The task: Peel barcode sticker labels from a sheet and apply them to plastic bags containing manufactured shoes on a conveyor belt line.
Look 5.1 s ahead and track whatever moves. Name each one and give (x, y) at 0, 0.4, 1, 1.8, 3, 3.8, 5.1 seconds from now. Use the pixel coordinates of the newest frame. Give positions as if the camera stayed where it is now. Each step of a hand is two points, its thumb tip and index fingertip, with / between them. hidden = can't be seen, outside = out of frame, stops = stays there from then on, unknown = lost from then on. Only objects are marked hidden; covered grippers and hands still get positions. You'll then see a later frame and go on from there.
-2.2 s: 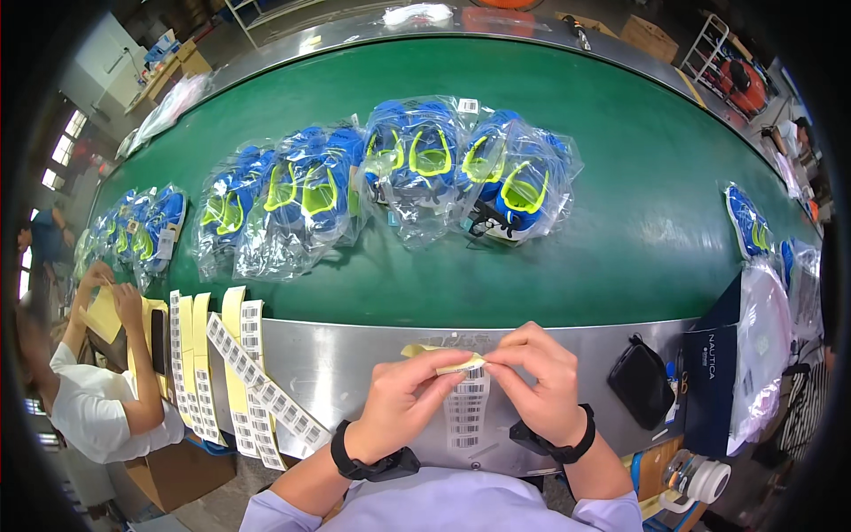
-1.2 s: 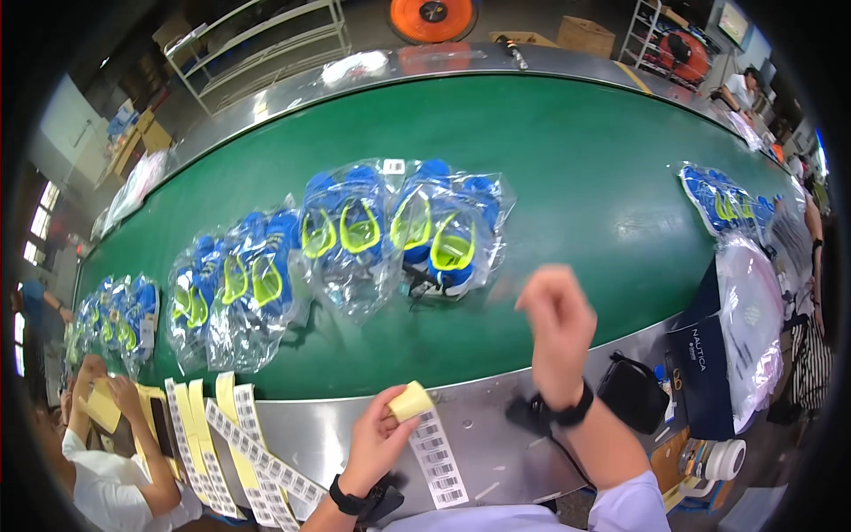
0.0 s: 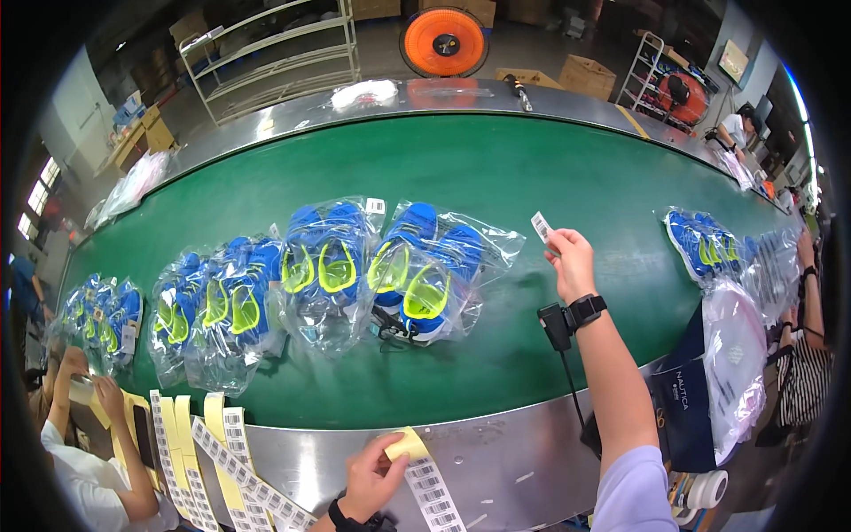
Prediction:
barcode label strip with yellow backing: (425, 484) (433, 483) (443, 478) hidden (480, 484) (491, 475) (481, 456)
bagged pair of blue shoes: (428, 273) (424, 274) (396, 253) stops
bagged pair of blue shoes: (695, 243) (695, 243) (695, 243) (683, 238) (508, 265) (508, 265) (469, 269)
white barcode sticker: (541, 226) (500, 241) (462, 201) stops
white barcode sticker: hidden hidden hidden hidden hidden (503, 448) (532, 232)
left hand: (407, 458)/(402, 438) (412, 457)/(408, 438) (422, 457)/(417, 438) (398, 467)/(393, 447) (471, 468)/(472, 455) (480, 458)/(476, 436) (469, 445)/(464, 426)
right hand: (549, 233)/(551, 232) (510, 242)/(515, 242) (436, 285)/(447, 259) (673, 263)/(678, 264) (498, 465)/(498, 459) (504, 447)/(505, 442) (540, 234)/(543, 233)

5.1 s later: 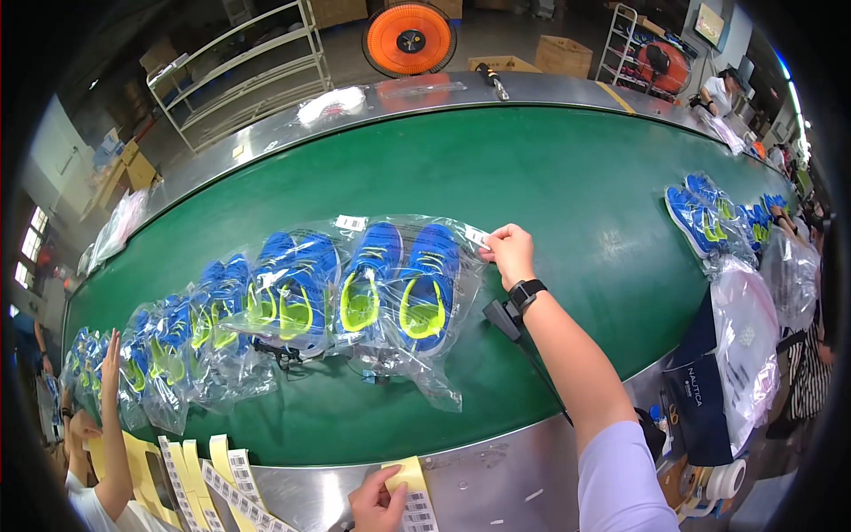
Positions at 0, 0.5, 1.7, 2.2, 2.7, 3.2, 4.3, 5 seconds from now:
barcode label strip with yellow backing: (415, 500) (424, 509) hidden (432, 482) (463, 509) (477, 509) (459, 476) (460, 477)
bagged pair of blue shoes: (402, 290) (315, 301) stops
bagged pair of blue shoes: (702, 217) (702, 217) (694, 218) (447, 322) stops
white barcode sticker: (476, 237) (390, 258) stops
left hand: (402, 487)/(396, 468) (420, 484)/(411, 464) (404, 485)/(393, 466) (418, 475)/(417, 463) (455, 495)/(455, 481) (468, 491)/(467, 477) (447, 486)/(447, 471) (453, 485)/(454, 469)
right hand: (487, 237)/(490, 236) (461, 316)/(475, 288) (685, 238)/(683, 240) (499, 413)/(487, 405) (475, 493)/(474, 485) (489, 480)/(486, 466) (480, 501)/(480, 492) (485, 493)/(485, 484)

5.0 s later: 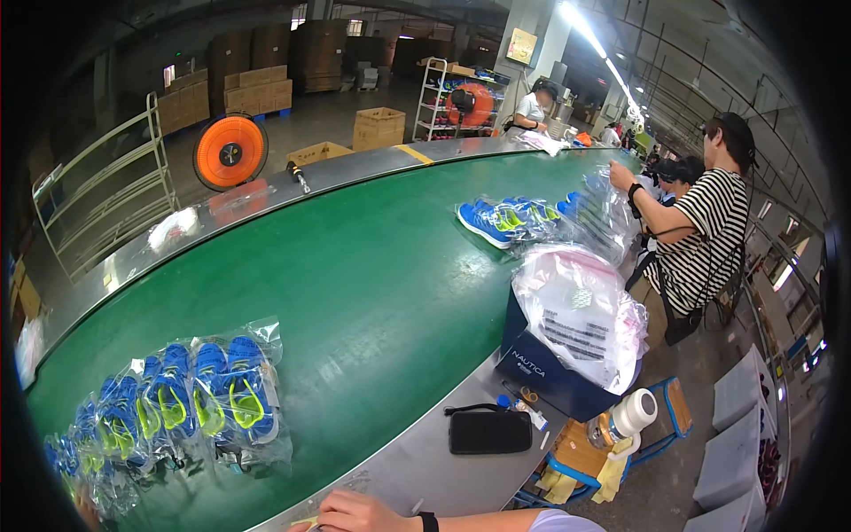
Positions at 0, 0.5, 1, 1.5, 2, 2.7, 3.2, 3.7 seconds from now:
barcode label strip with yellow backing: (308, 525) (314, 525) outside outside (351, 518) (366, 510) (324, 492) (349, 490)
bagged pair of blue shoes: (235, 394) (235, 394) (235, 394) (235, 394) (235, 394) (236, 406) (211, 407) (211, 407)
white barcode sticker: hidden hidden outside (336, 522) (268, 367) (260, 334) (248, 342) (248, 342)
left hand: outside/(309, 523) (320, 531)/(315, 518) (337, 528)/(328, 515) (362, 524)/(346, 508) (331, 514)/(307, 499) (349, 510)/(327, 494) (338, 507)/(310, 487) (360, 503)/(353, 491)
right hand: outside/(325, 525) (344, 529)/(329, 521) (364, 520)/(348, 516) (364, 511)/(362, 505) (291, 353)/(295, 350) (270, 328)/(274, 326) (325, 405)/(313, 392) (373, 483)/(364, 477)

